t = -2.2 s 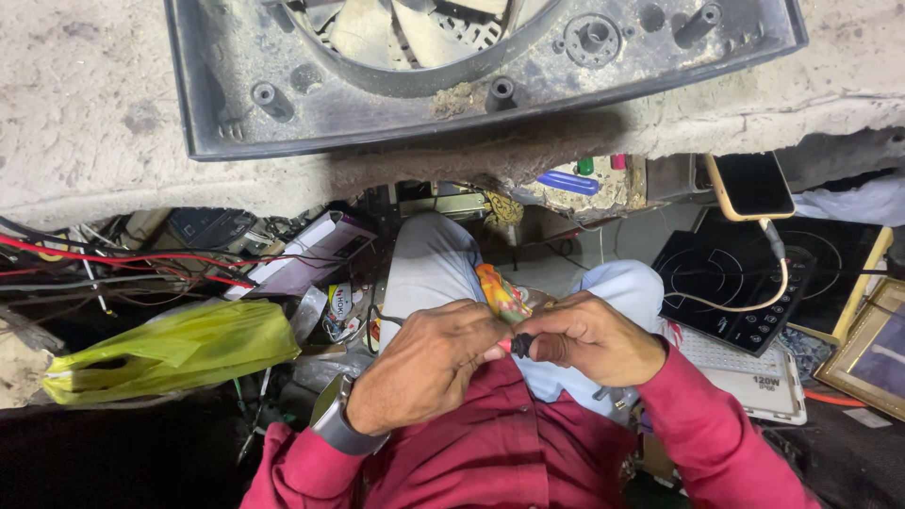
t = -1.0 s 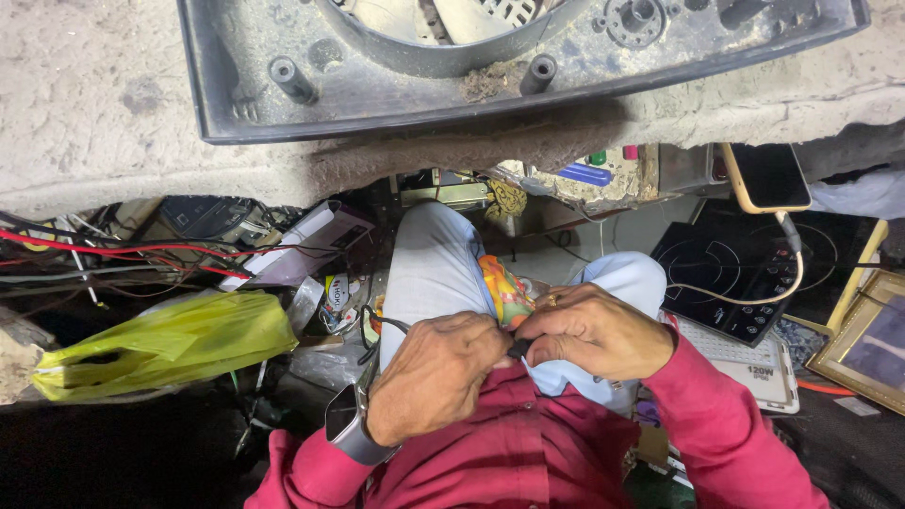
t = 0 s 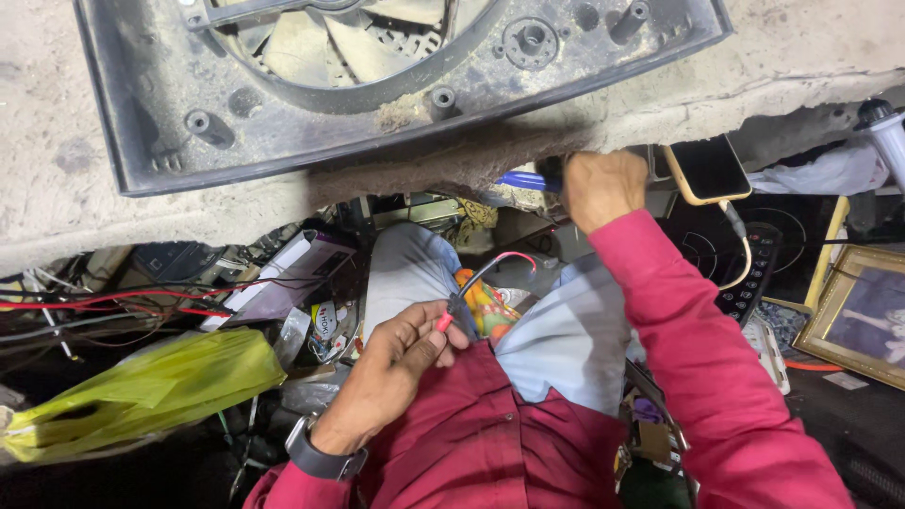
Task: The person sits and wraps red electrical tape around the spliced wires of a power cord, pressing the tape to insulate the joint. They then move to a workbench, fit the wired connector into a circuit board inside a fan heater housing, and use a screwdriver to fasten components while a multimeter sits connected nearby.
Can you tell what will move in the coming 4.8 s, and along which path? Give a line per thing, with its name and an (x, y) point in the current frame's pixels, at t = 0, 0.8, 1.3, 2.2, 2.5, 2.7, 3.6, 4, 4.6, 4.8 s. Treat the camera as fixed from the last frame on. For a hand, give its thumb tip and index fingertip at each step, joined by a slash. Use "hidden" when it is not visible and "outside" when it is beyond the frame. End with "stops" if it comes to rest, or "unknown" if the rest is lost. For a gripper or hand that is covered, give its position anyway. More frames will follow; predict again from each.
black power cord: (455, 305) (456, 286) (456, 296) (474, 310) (475, 317) (475, 316) (483, 323) (479, 322) (484, 334) (485, 335)
roll of red electrical tape: hidden (501, 330) (490, 343) (492, 338) (491, 341) (488, 345) (485, 343) (482, 344) (465, 332) (463, 339)
left hand: (443, 336)/(460, 311) (480, 350)/(476, 305) (465, 333)/(465, 330) (465, 340)/(465, 310) (471, 344)/(469, 314) (458, 328)/(467, 315) (468, 321)/(471, 317) (468, 329)/(453, 348) (462, 337)/(448, 366) (468, 353)/(477, 365)
right hand: (580, 177)/(584, 178) (519, 362)/(518, 342) (512, 372)/(500, 353) (501, 362)/(501, 346) (493, 368)/(492, 348) (498, 369)/(495, 349) (487, 357)/(492, 349) (485, 353)/(487, 349) (482, 352)/(476, 355) (483, 355)/(475, 356)

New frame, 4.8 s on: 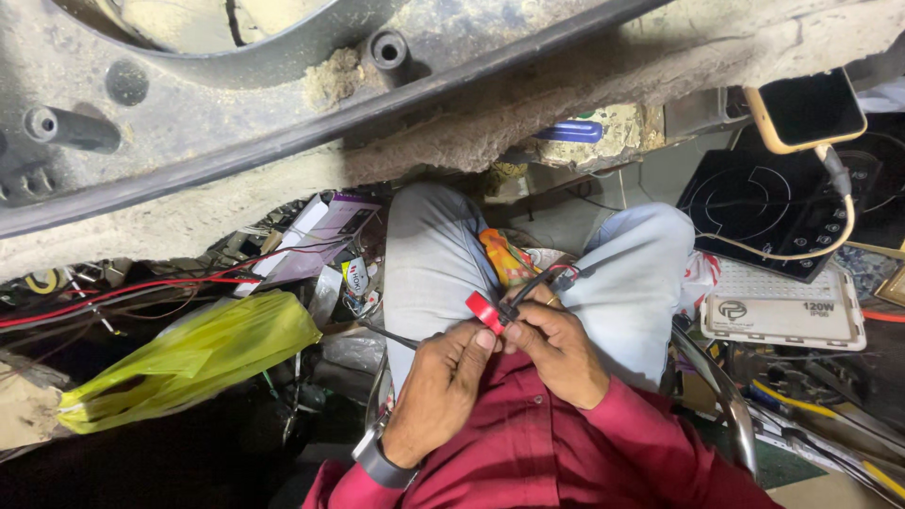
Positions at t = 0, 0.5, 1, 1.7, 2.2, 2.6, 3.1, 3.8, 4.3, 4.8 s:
black power cord: (509, 308) (521, 330) (511, 305) (509, 315) (516, 306) (526, 316) (510, 311) (519, 317) stops
roll of red electrical tape: (485, 312) (496, 344) (518, 334) hidden hidden (488, 315) (488, 329) (509, 329) (507, 312) (488, 306)
left hand: (489, 333)/(500, 343) (500, 359)/(517, 357) (496, 331)/(506, 322) (499, 325)/(503, 340) (511, 349)/(515, 313) (504, 353)/(457, 279) (496, 345)/(489, 301) (508, 339)/(500, 334) (500, 330)/(503, 339) (509, 356)/(521, 338)
right hand: (508, 327)/(500, 328) (526, 356)/(497, 298) (520, 351)/(537, 329) (513, 343)/(525, 361) (525, 315)/(523, 325) (518, 327)/(504, 309) (542, 325)/(541, 298) (520, 338)/(521, 338) (523, 331)/(517, 327) (516, 316)/(508, 296)

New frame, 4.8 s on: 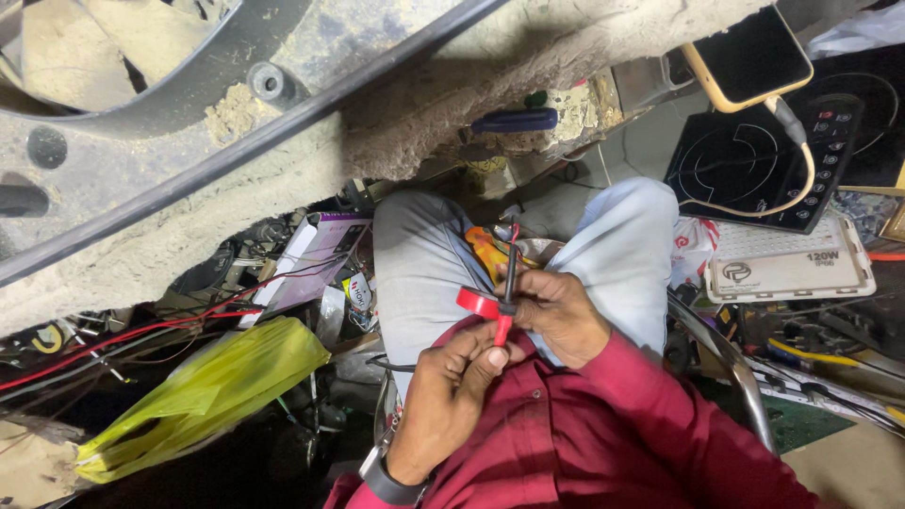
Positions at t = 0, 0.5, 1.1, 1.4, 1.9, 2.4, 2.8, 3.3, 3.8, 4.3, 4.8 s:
black power cord: (506, 308) (500, 317) (499, 299) (489, 309) (489, 289) (483, 301) (501, 293) (486, 287) (487, 289) (490, 294) (505, 283)
roll of red electrical tape: (478, 303) (465, 323) (481, 340) (498, 336) (510, 340) (514, 351) (471, 289) (466, 318) (490, 322) (477, 302) (466, 285)
left hand: (499, 349)/(510, 329) (491, 353)/(503, 353) (482, 342)/(486, 300) (485, 335)/(496, 320) (486, 300)/(488, 308) (479, 299)/(488, 313) (470, 344)/(440, 256) (479, 332)/(441, 255) (471, 309)/(477, 275) (477, 291)/(485, 307) (488, 329)/(498, 280)
right hand: (507, 308)/(497, 289) (500, 320)/(489, 295) (489, 357)/(501, 331) (508, 350)/(517, 345) (484, 305)/(505, 335) (491, 326)/(504, 351) (496, 312)/(491, 294) (503, 312)/(479, 275) (490, 344)/(500, 340) (485, 324)/(512, 341) (503, 303)/(503, 306)

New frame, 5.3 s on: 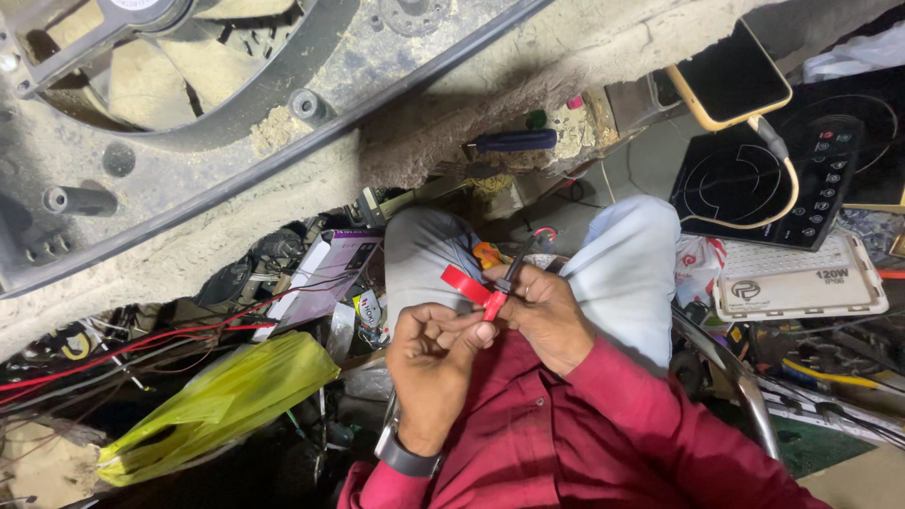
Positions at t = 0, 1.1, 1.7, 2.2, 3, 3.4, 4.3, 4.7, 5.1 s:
black power cord: (505, 286) (518, 298) (527, 307) (521, 317) (510, 300) (520, 310) (505, 304) (514, 302) (531, 313)
roll of red electrical tape: (464, 283) (512, 314) (503, 312) (486, 327) (495, 321) (500, 318) (524, 355) (516, 337) (509, 320)
left hand: (483, 327)/(455, 312) (504, 336)/(499, 325) (506, 339)/(527, 356) (504, 345)/(507, 362) (494, 327)/(495, 325) (494, 335)/(505, 362) (489, 331)/(496, 329) (492, 325)/(502, 334) (497, 332)/(501, 368)
right hand: (493, 300)/(486, 275) (513, 327)/(529, 336) (526, 331)/(517, 314) (522, 333)/(492, 297) (508, 322)/(519, 332) (512, 332)/(506, 322) (509, 334)/(510, 313) (514, 330)/(511, 331) (521, 338)/(506, 329)

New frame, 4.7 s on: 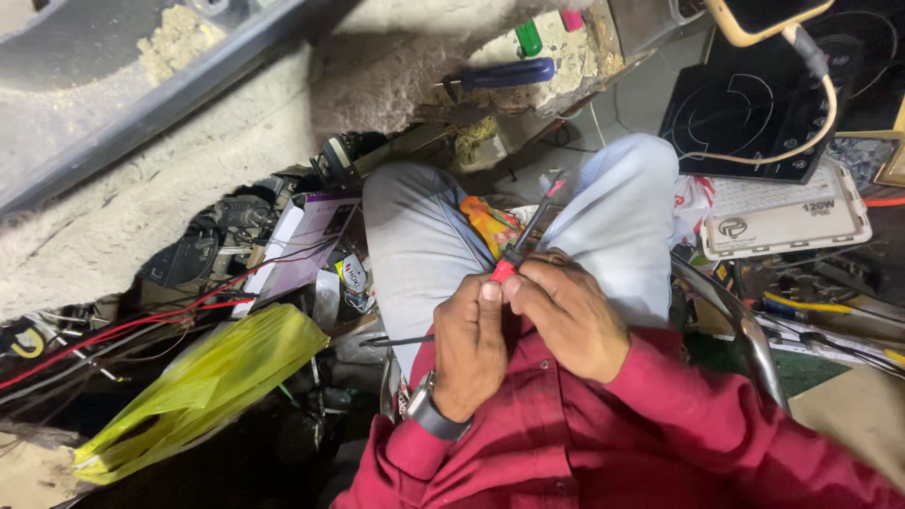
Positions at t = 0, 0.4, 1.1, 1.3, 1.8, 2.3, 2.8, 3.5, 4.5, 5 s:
black power cord: (512, 257) (531, 268) (531, 270) (505, 266) (500, 280) (515, 296) (523, 279) (537, 296) (522, 284) (533, 302)
roll of red electrical tape: (517, 295) (508, 277) (532, 310) (518, 292) (516, 308) (520, 316) (499, 273) (511, 327) hidden hidden
left hand: (491, 283)/(501, 293) (496, 291)/(503, 328) (508, 303)/(518, 287) (490, 293)/(502, 290) (497, 301)/(497, 304) (494, 313)/(511, 334) (524, 322)/(535, 311) (522, 321)/(524, 335) (510, 305)/(505, 295) (500, 312)/(516, 317)
right hand: (514, 288)/(510, 288) (522, 295)/(503, 286) (521, 295)/(508, 259) (508, 313)/(508, 254) (509, 338)/(513, 315) (531, 328)/(540, 325) (525, 294)/(510, 285) (549, 314)/(503, 299) (527, 303)/(524, 314) (542, 324)/(522, 315)

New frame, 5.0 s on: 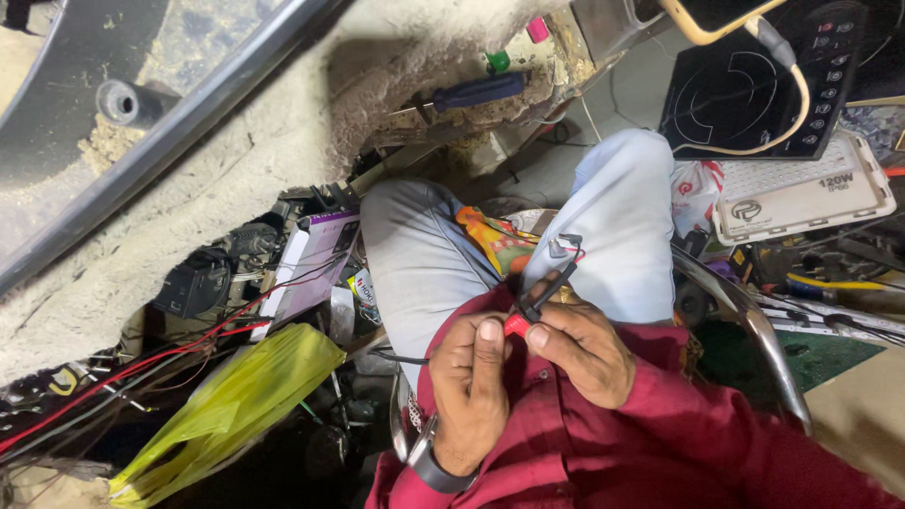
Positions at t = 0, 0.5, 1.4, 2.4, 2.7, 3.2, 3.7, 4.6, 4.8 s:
black power cord: (527, 311) (519, 295) (495, 307) (499, 279) (507, 292) (510, 314) (555, 449) (495, 345) (448, 292)
roll of red electrical tape: hidden (507, 298) (481, 304) (505, 317) (513, 316) hidden hidden hidden (563, 103)
left hand: (493, 324)/(511, 327) (521, 332)/(499, 322) (473, 328)/(497, 342) (497, 322)/(485, 276) (500, 318)/(500, 295) (512, 330)/(508, 328) (546, 472)/(545, 448) (504, 346)/(489, 333) (449, 316)/(447, 288)
right hand: (538, 332)/(519, 324) (527, 315)/(508, 308) (508, 325)/(499, 318) (499, 345)/(516, 310) (520, 340)/(536, 329) (508, 344)/(527, 340) (571, 467)/(587, 460) (610, 298)/(612, 297) (565, 126)/(575, 138)

